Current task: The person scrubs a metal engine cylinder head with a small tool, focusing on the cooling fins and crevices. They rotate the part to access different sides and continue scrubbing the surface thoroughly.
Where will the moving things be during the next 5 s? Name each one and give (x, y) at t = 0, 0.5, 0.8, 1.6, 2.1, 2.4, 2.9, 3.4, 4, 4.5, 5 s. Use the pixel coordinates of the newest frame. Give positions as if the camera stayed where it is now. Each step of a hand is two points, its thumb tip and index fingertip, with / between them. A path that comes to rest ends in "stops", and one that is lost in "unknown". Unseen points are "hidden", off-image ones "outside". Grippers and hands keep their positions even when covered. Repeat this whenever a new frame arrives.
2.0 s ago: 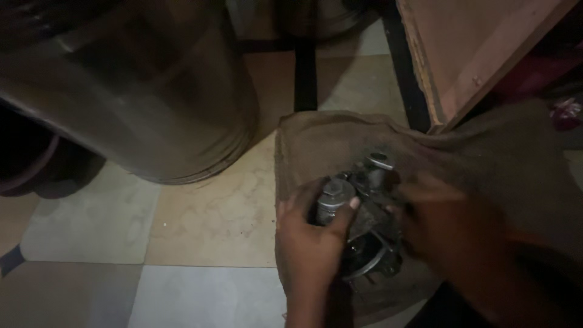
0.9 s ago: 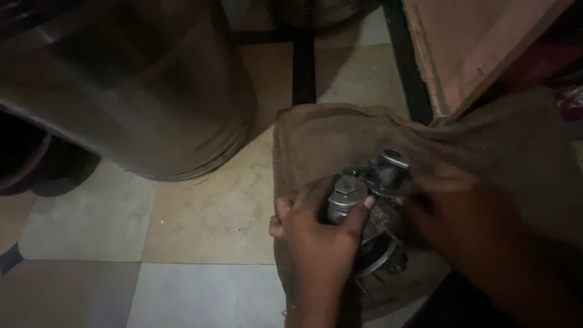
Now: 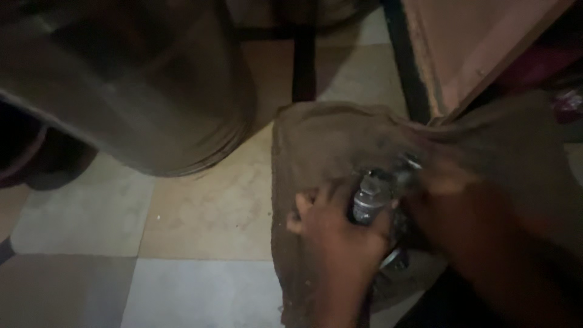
metal engine cylinder head: (387, 212) (390, 215) (389, 213) (377, 210) (376, 209) (375, 211) (376, 213) (378, 216) (385, 214) (384, 212) (379, 213)
orange-handled scraping blade: (446, 196) (463, 197) (468, 189) (466, 188) (459, 185) (463, 188) (462, 183) (453, 187) (458, 187) (453, 189) (450, 189)
left hand: (391, 208)/(359, 178) (394, 210)/(360, 185) (390, 207)/(357, 183) (375, 198)/(344, 180) (374, 200)/(342, 181) (372, 197)/(342, 181) (372, 200)/(341, 188) (377, 200)/(341, 191) (386, 205)/(349, 192) (382, 200)/(346, 187) (379, 201)/(341, 190)
right hand: (413, 202)/(426, 190) (419, 198)/(428, 174) (416, 190)/(425, 163) (417, 186)/(434, 174) (415, 186)/(431, 170) (410, 188)/(417, 162) (411, 187)/(430, 172) (402, 191)/(412, 165) (402, 180)/(428, 151) (397, 194)/(420, 166) (391, 194)/(412, 159)

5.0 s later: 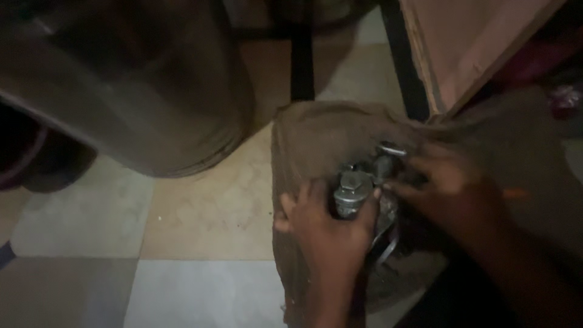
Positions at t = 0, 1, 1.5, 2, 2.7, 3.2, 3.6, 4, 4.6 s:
metal engine cylinder head: (376, 208) (366, 203) (340, 203) (330, 214) (356, 207) (345, 206) (356, 207) (351, 207) (360, 210)
orange-handled scraping blade: (446, 182) (443, 170) (462, 157) (413, 189) (444, 194) (429, 189) (435, 184) (433, 181) (439, 186)
left hand: (376, 196)/(338, 186) (369, 192)/(331, 180) (324, 191)/(296, 174) (307, 199)/(293, 177) (349, 194)/(314, 175) (332, 195)/(300, 176) (342, 196)/(316, 174) (337, 195)/(307, 175) (346, 199)/(317, 177)
right hand: (388, 188)/(409, 154) (390, 180)/(405, 162) (407, 168)/(415, 140) (387, 211)/(395, 195) (394, 199)/(404, 198) (381, 190)/(400, 159) (380, 190)/(397, 161) (379, 188)/(390, 165) (379, 195)/(382, 171)

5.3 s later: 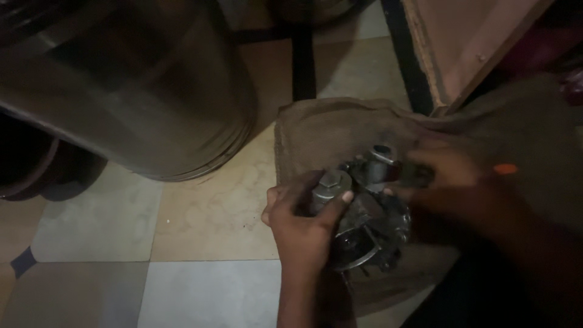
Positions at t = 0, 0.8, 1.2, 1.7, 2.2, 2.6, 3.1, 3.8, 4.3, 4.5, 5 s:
left hand: (350, 198)/(319, 175) (353, 195)/(321, 175) (361, 193)/(325, 177) (345, 198)/(319, 181) (347, 191)/(315, 178) (356, 195)/(323, 180) (358, 190)/(326, 176) (358, 192)/(326, 177) (353, 196)/(322, 176) (353, 197)/(321, 180) (343, 198)/(313, 182)
right hand: (391, 197)/(391, 179) (391, 192)/(413, 168) (387, 168)/(405, 145) (381, 191)/(404, 166) (375, 186)/(394, 173) (379, 193)/(394, 175) (379, 193)/(392, 157) (399, 176)/(428, 164) (379, 189)/(396, 158) (373, 192)/(376, 159) (387, 195)/(401, 176)

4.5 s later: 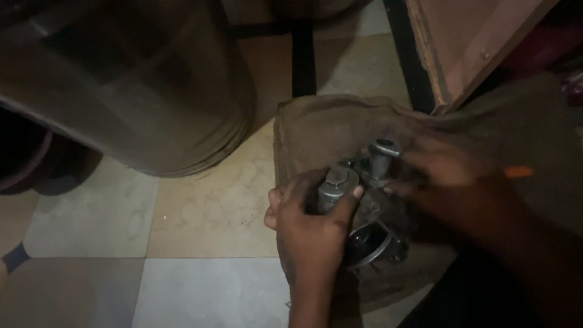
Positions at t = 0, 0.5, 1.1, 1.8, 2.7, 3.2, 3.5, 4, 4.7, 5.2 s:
metal engine cylinder head: (364, 205) (359, 205) (346, 210) (344, 211) (354, 209) (357, 207) (358, 206) (356, 211) (352, 206) (327, 222)
orange-handled scraping blade: (450, 175) (444, 172) (436, 182) (437, 176) (440, 192) (451, 183) (464, 180) (440, 187) (454, 169) (438, 175)
left hand: (357, 195)/(323, 177) (346, 197)/(315, 180) (329, 198)/(305, 177) (323, 199)/(303, 176) (341, 199)/(316, 177) (344, 199)/(314, 177) (346, 199)/(317, 177) (347, 198)/(319, 178) (338, 198)/(309, 178) (307, 202)/(298, 178)
right hand: (377, 191)/(381, 157) (391, 194)/(405, 175) (383, 194)/(400, 167) (393, 190)/(415, 160) (379, 195)/(403, 165) (386, 193)/(414, 175) (400, 192)/(428, 188) (386, 194)/(413, 182) (395, 181)/(416, 152) (398, 188)/(392, 163)

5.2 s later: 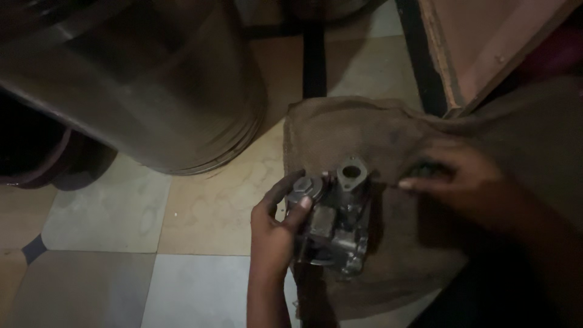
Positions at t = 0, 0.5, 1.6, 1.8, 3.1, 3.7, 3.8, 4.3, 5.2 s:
orange-handled scraping blade: (437, 175) (413, 202) (403, 220) (401, 219) (404, 210) (403, 204) (416, 196) (412, 198) (394, 199)
right hand: (398, 187)/(394, 163) (377, 230)/(378, 209) (372, 220)/(371, 214) (362, 213)/(374, 221) (369, 228)/(380, 212) (365, 219)/(377, 202) (375, 216)/(396, 207) (392, 209)/(405, 216) (357, 200)/(351, 175)

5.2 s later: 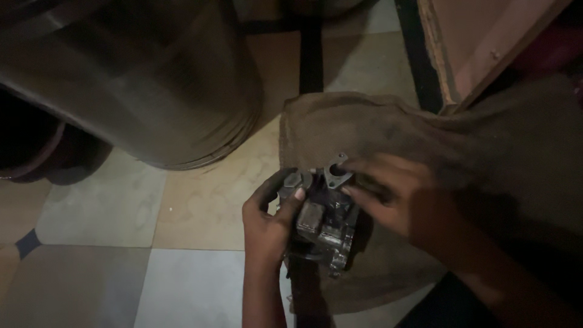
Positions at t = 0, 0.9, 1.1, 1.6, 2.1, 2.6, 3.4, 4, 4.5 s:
orange-handled scraping blade: (390, 196) (386, 190) (383, 196) (383, 198) (382, 197) (384, 198) (386, 199) (381, 208) (380, 210)
right hand: (353, 197)/(347, 172) (357, 192)/(348, 178) (354, 200)/(346, 181) (356, 206)/(347, 175) (356, 205)/(347, 177) (353, 203)/(344, 178) (358, 204)/(365, 183) (355, 208)/(361, 185) (356, 205)/(358, 177)

